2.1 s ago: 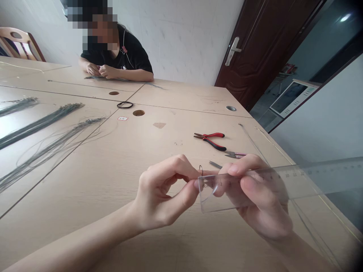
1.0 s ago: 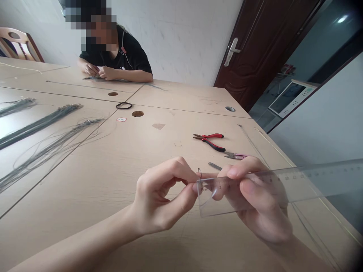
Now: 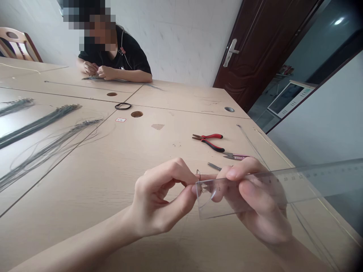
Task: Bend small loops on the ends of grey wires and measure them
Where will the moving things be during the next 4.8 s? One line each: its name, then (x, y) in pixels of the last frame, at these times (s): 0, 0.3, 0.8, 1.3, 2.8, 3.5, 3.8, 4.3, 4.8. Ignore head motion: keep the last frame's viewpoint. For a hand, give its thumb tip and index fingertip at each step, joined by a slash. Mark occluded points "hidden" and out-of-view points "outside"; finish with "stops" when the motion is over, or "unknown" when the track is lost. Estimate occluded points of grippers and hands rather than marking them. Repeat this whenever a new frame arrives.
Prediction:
clear plastic ruler: (282, 187) (283, 187) (252, 122) (202, 162) (199, 159) stops
grey wire with hooked end: (199, 179) (199, 179) (192, 175) (196, 167) (209, 186) (209, 190) (210, 192) (211, 194) (212, 196)
left hand: (193, 185)/(200, 196) (193, 186)/(200, 197) (191, 172)/(190, 184) (194, 170)/(193, 180) (200, 185)/(203, 197) (203, 190)/(206, 199) (203, 192)/(207, 202) (204, 195)/(207, 204) (205, 195)/(208, 204)
right hand: (241, 179)/(237, 182) (241, 180)/(237, 183) (223, 163)/(220, 172) (205, 181)/(207, 194) (224, 175)/(216, 197) (213, 194)/(218, 206) (218, 196)/(216, 202) (215, 189)/(220, 206) (213, 194)/(220, 207)

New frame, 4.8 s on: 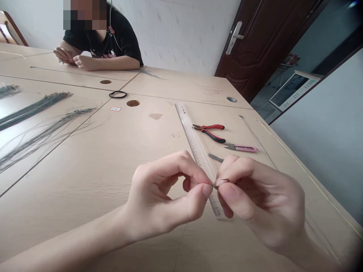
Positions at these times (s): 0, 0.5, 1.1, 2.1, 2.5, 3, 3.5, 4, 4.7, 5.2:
grey wire with hooked end: (214, 187) (217, 189) (213, 179) (218, 191) (219, 193) stops
left hand: (206, 186)/(211, 196) (206, 188)/(209, 200) (207, 181)/(207, 192) (208, 190)/(212, 202) (210, 193)/(215, 206) (209, 192)/(216, 207) (208, 193)/(217, 208) (207, 192)/(216, 208) (207, 193)/(214, 208) (207, 193)/(210, 207)
right hand: (216, 184)/(224, 199) (230, 169)/(222, 205) (221, 186)/(217, 186) (217, 189)/(235, 209) (216, 192)/(238, 210) (217, 191)/(239, 211) (215, 191)/(237, 210) (216, 193)/(238, 213) (216, 192)/(238, 212) (215, 195)/(236, 212)

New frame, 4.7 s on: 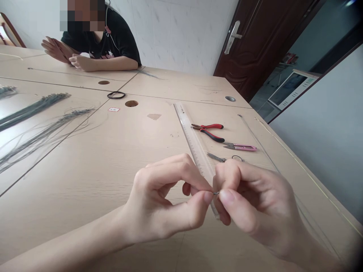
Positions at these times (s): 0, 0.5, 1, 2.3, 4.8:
left hand: (205, 193)/(212, 207) (205, 192)/(208, 206) (203, 194)/(205, 207) (204, 195)/(206, 212) unknown

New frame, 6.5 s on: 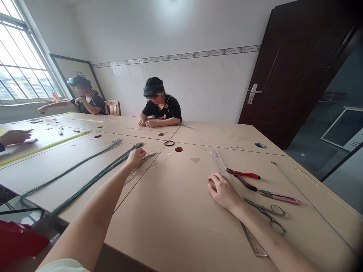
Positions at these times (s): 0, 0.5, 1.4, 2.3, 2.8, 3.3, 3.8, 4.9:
grey wire with hooked end: hidden hidden hidden hidden (131, 171) (128, 164) (126, 152) (129, 131)
left hand: (146, 153)/(145, 152) (150, 152)/(149, 151) (147, 151)/(145, 149) (151, 153)/(149, 152) (149, 150)/(147, 149) (145, 143)/(143, 142) (144, 127)/(141, 126) (144, 88)/(141, 88)

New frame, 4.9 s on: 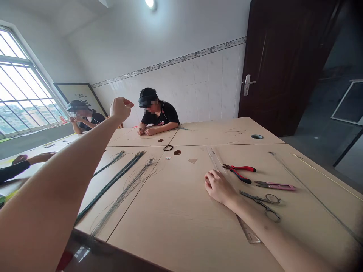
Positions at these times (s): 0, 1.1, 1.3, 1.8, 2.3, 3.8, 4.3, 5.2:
grey wire with hooked end: (125, 144) (109, 144) (108, 146) (114, 144) (181, 200) (177, 182) (189, 196) (219, 234)
left hand: (133, 104)/(131, 104) (114, 95)/(112, 94) (111, 93)/(107, 92) (117, 103)/(116, 104) (185, 194)/(181, 195) (157, 169)/(156, 164) (157, 167)/(155, 161) (219, 181)/(224, 184)
right hand: (203, 181)/(205, 180) (203, 182)/(205, 182) (203, 182)/(205, 181) (203, 182)/(204, 180) (194, 194)/(194, 193) (204, 178)/(208, 184) (242, 180)/(246, 191) (222, 192)/(227, 196)

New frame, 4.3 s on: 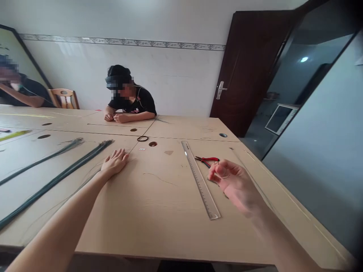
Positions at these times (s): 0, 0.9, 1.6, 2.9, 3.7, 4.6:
grey wire with hooked end: (170, 183) (193, 213) (195, 206) (194, 206) (194, 209) (195, 211)
left hand: (129, 159)/(127, 152) (197, 169)/(200, 172) (198, 181)/(199, 186) (197, 184)/(194, 189) (197, 179)/(198, 189) (198, 185)/(198, 191)
right hand: (218, 166)/(218, 176) (198, 178)/(201, 182) (199, 183)/(198, 192) (198, 194)/(198, 197) (203, 185)/(201, 190) (203, 184)/(202, 188)

